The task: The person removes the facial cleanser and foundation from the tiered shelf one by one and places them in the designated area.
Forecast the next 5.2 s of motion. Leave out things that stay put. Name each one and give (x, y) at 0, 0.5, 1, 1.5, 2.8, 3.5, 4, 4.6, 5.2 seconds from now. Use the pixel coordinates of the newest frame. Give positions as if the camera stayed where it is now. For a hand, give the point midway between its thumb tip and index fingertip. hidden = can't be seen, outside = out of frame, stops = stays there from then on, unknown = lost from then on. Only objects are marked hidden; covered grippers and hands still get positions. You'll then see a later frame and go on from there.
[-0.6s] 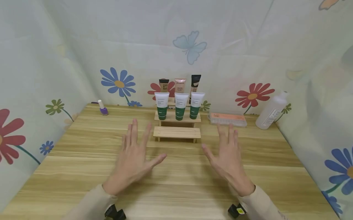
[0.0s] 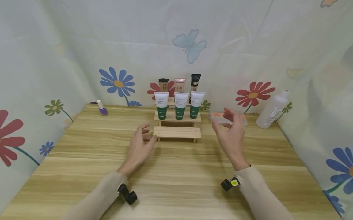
white and green facial cleanser tube: (196, 105) (196, 105) (196, 105) (196, 104) (231, 93) (261, 97) (274, 113) (278, 128) (273, 140)
right hand: (213, 114) (202, 105) (193, 104) (192, 106) (226, 96) (255, 99) (268, 114) (273, 129) (268, 140)

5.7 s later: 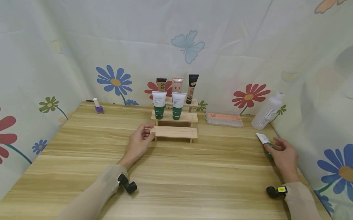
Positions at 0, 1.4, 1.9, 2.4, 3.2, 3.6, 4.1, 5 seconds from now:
white and green facial cleanser tube: (178, 106) (178, 106) (178, 106) (178, 106) (178, 105) (182, 105) (194, 102) (231, 115)
right hand: (264, 140) (231, 108) (203, 104) (184, 103) (174, 105) (177, 104) (189, 103) (226, 114)

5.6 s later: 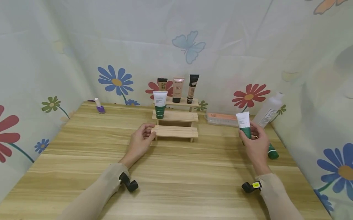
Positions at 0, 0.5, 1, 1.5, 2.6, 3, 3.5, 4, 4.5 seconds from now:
white and green facial cleanser tube: (245, 126) (248, 133) (249, 135) (244, 143) (248, 145) stops
right hand: (239, 125) (243, 131) (243, 133) (243, 133) (243, 127) (235, 120) (213, 111) (191, 105) (173, 104)

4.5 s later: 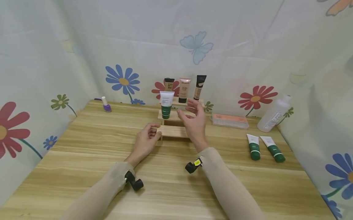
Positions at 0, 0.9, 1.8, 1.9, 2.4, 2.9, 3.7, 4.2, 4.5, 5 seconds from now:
white and green facial cleanser tube: (167, 105) (166, 104) (170, 104) (171, 104) (181, 104) (201, 104) (233, 115) (236, 125) (234, 131) (231, 137)
right hand: (179, 105) (164, 104) (166, 104) (167, 104) (178, 104) (196, 105) (226, 114) (231, 123) (228, 129) (226, 135)

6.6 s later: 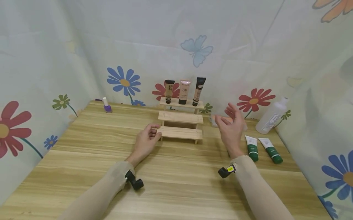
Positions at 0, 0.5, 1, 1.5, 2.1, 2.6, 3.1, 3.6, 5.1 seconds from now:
black and beige foundation tube: (198, 92) (198, 92) (198, 92) (198, 91) (198, 91) (206, 90) (225, 99) (242, 109) (284, 156)
right hand: (217, 109) (206, 98) (197, 94) (194, 92) (195, 93) (202, 92) (221, 100) (237, 110) (277, 154)

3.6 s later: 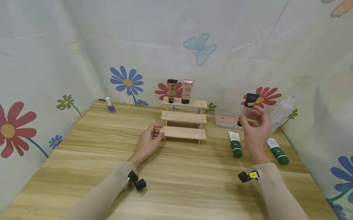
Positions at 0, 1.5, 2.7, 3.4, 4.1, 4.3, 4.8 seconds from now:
black and beige foundation tube: (247, 109) (291, 158) (287, 181) stops
right hand: (242, 110) (283, 155) (282, 178) (289, 172) (282, 142) (269, 130) (233, 106)

